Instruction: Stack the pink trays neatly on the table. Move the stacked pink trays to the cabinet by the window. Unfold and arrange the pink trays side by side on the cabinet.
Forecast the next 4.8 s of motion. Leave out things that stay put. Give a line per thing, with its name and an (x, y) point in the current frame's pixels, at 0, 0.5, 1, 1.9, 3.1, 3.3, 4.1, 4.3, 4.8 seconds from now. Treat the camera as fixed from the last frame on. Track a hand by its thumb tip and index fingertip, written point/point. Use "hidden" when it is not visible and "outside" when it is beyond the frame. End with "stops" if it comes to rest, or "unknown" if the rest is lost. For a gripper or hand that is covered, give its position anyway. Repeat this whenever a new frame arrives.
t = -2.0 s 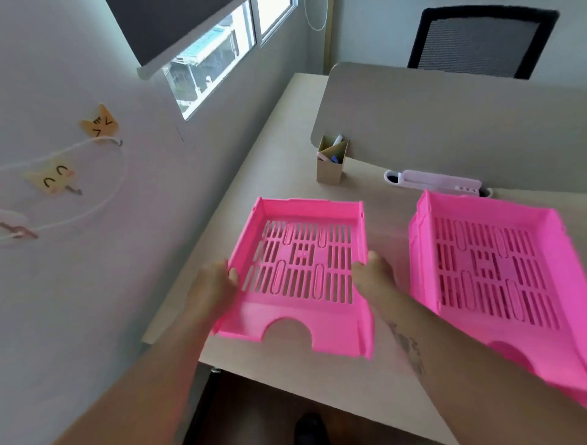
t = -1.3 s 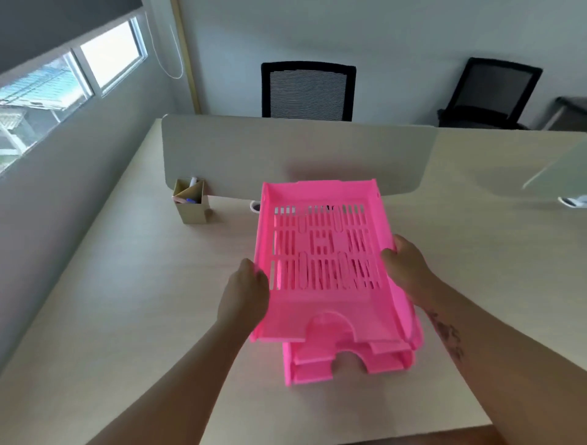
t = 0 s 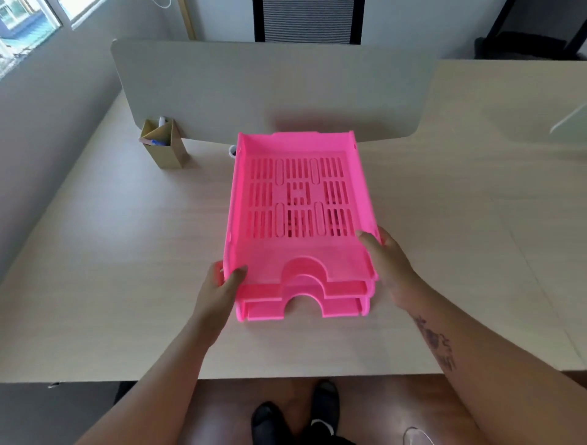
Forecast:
pink plastic letter tray: (300, 206) (300, 205) (199, 145) hidden hidden hidden hidden hidden hidden
pink plastic letter tray: (303, 294) (306, 292) (248, 248) outside hidden hidden hidden hidden hidden
pink plastic letter tray: (304, 275) (305, 275) (232, 228) hidden hidden hidden hidden hidden hidden
left hand: (249, 265)/(240, 262) (245, 263)/(257, 263) (121, 232)/(162, 228) unknown
right hand: (356, 232)/(354, 226) (356, 259)/(344, 261) (292, 184)/(275, 196) unknown

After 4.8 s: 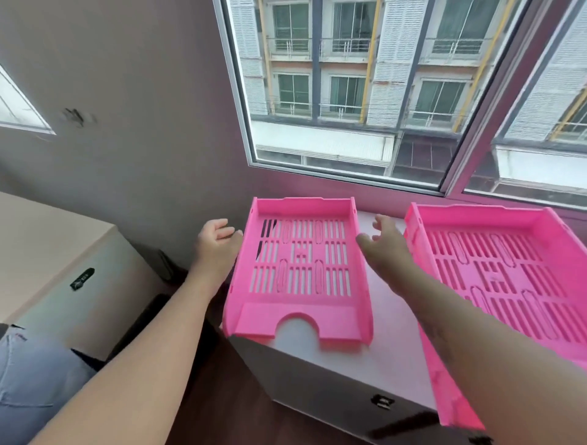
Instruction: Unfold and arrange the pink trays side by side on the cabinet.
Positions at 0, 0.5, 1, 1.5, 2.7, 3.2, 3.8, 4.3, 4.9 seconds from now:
pink plastic letter tray: (300, 266) (300, 266) (300, 266) (300, 266) (300, 266) (300, 266) (300, 266) (300, 266) (323, 249)
pink plastic letter tray: (454, 395) (454, 395) (454, 395) (454, 395) (454, 395) (450, 299) (464, 278) (478, 285) (458, 276)
pink plastic letter tray: (500, 289) (500, 289) (499, 295) (491, 264) outside outside outside stops
left hand: (239, 233)/(228, 222) (418, 221)/(404, 206) (432, 277)/(427, 281) (420, 231)/(415, 232) (574, 319)/(531, 291) outside/(566, 333) (579, 350)/(541, 294) (435, 300)/(408, 275) (398, 300)/(373, 261)
right hand: (360, 234)/(374, 216) (570, 227)/(561, 217) outside outside outside outside outside (530, 338)/(526, 318) (445, 326)/(451, 308)

